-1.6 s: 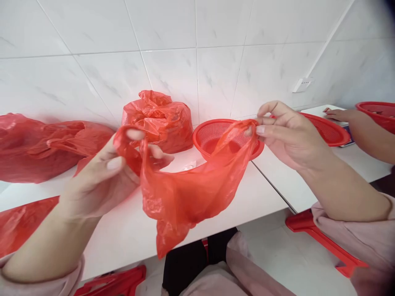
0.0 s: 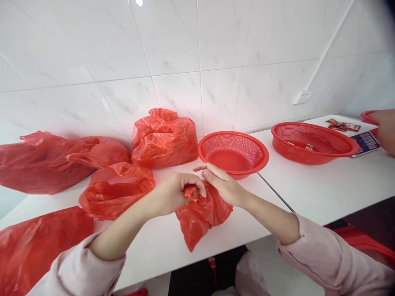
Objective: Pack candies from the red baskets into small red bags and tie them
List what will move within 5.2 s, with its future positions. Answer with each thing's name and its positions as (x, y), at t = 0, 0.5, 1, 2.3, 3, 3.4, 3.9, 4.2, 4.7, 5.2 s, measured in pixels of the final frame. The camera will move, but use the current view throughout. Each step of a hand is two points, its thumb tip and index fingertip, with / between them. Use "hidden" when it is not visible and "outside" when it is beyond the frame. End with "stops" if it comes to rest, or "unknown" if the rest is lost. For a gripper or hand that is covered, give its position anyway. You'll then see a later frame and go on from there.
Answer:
small red plastic bag: (202, 212) (200, 217) (205, 207) (213, 232) (215, 229) (206, 223) (200, 212) (202, 224) (200, 230) (203, 235)
left hand: (193, 193)/(202, 197) (185, 193)/(194, 185) (182, 197)/(193, 189) (188, 258)/(191, 267) (211, 205)/(211, 218) (198, 202)/(204, 199) (201, 214)/(197, 215) (201, 215)/(195, 213) (195, 213)/(195, 208) (200, 214)/(200, 210)
right hand: (204, 170)/(194, 171) (215, 176)/(219, 185) (224, 172)/(221, 179) (226, 187)/(227, 194) (196, 184)/(194, 189) (209, 190)/(211, 192) (214, 211)/(213, 211) (207, 213)/(199, 204) (206, 223)/(198, 209) (202, 216)/(202, 216)

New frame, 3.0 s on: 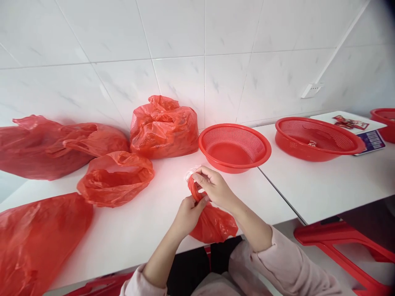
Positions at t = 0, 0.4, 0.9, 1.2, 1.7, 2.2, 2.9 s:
small red plastic bag: (213, 220) (205, 214) (199, 203) (200, 215) (198, 220) (201, 225) (199, 227)
left hand: (210, 196)/(209, 209) (197, 193)/(204, 190) (200, 205)/(196, 206) (200, 206)/(193, 203) (194, 204)/(194, 199) (199, 205)/(199, 201) (185, 204)/(192, 200)
right hand: (196, 175)/(193, 180) (209, 182)/(211, 184) (213, 203)/(212, 203) (206, 204)/(198, 195) (205, 214)/(196, 200) (201, 207)/(200, 207) (214, 217)/(213, 222)

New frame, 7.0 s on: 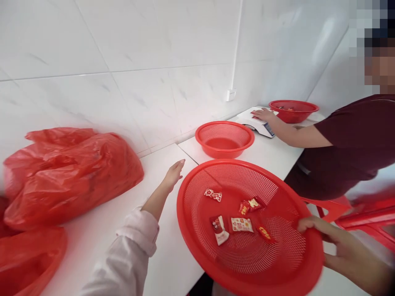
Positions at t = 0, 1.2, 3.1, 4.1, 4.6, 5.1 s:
crumpled white tissue: hidden (136, 217) (136, 217) (136, 217) (134, 216) (143, 180)
red plastic basket: (248, 226) (185, 168) stops
loose open red plastic bag: (28, 261) outside hidden outside stops
left hand: (185, 160)/(186, 161) outside unknown
right hand: (290, 217)/(293, 214) (192, 255)/(192, 248) unknown

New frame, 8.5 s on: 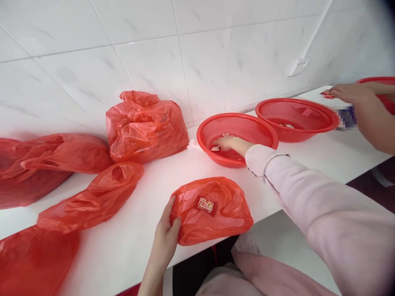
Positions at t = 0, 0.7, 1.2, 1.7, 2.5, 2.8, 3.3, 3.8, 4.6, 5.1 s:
red and white candy packet: (215, 148) (214, 163) (201, 194) (196, 200) stops
dark red and gold candy packet: (248, 154) (248, 154) (248, 154) (239, 152) (228, 150) (215, 171) (213, 195) stops
red candy packet with yellow lettering: (236, 150) (236, 150) (236, 150) hidden hidden hidden hidden (231, 150) (224, 224) (224, 224)
right hand: (217, 150)/(212, 147) (218, 164)/(203, 159) (200, 201)/(199, 204) (217, 154)/(211, 151) (230, 146)/(225, 141) (213, 170)/(209, 166) (216, 153)/(212, 149) (226, 155)/(227, 153) (217, 142)/(210, 143) (226, 145)/(225, 142)

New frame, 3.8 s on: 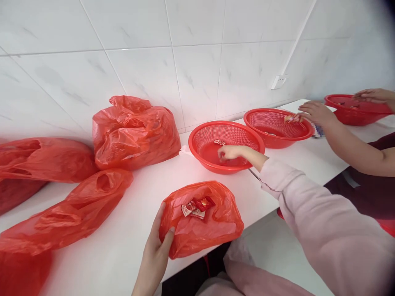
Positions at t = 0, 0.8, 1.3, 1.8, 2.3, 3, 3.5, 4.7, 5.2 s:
red plastic basket: (226, 146) (226, 146) (226, 146) (226, 146) (226, 146) (225, 154) (219, 153) stops
red candy packet with yellow lettering: (222, 156) (216, 231) stops
heart-patterned candy packet: (220, 142) (219, 145) (219, 145) (208, 171) (195, 231) stops
slim red and gold candy packet: hidden hidden hidden hidden hidden hidden hidden (197, 203) (198, 217)
left hand: (171, 220)/(162, 204) (175, 220)/(165, 202) (172, 218)/(163, 204) (174, 213)/(164, 198) (169, 222)/(160, 205) (175, 227)/(163, 207) (176, 240)/(158, 217) (195, 236)/(201, 228) (198, 221)/(198, 205)
right hand: (218, 161)/(219, 159) (209, 149)/(202, 149) (217, 151)/(217, 148) (206, 166)/(203, 171) (225, 176)/(222, 165) (230, 176)/(225, 171) (235, 180)/(236, 175) (206, 201)/(200, 199) (199, 170)/(196, 168)

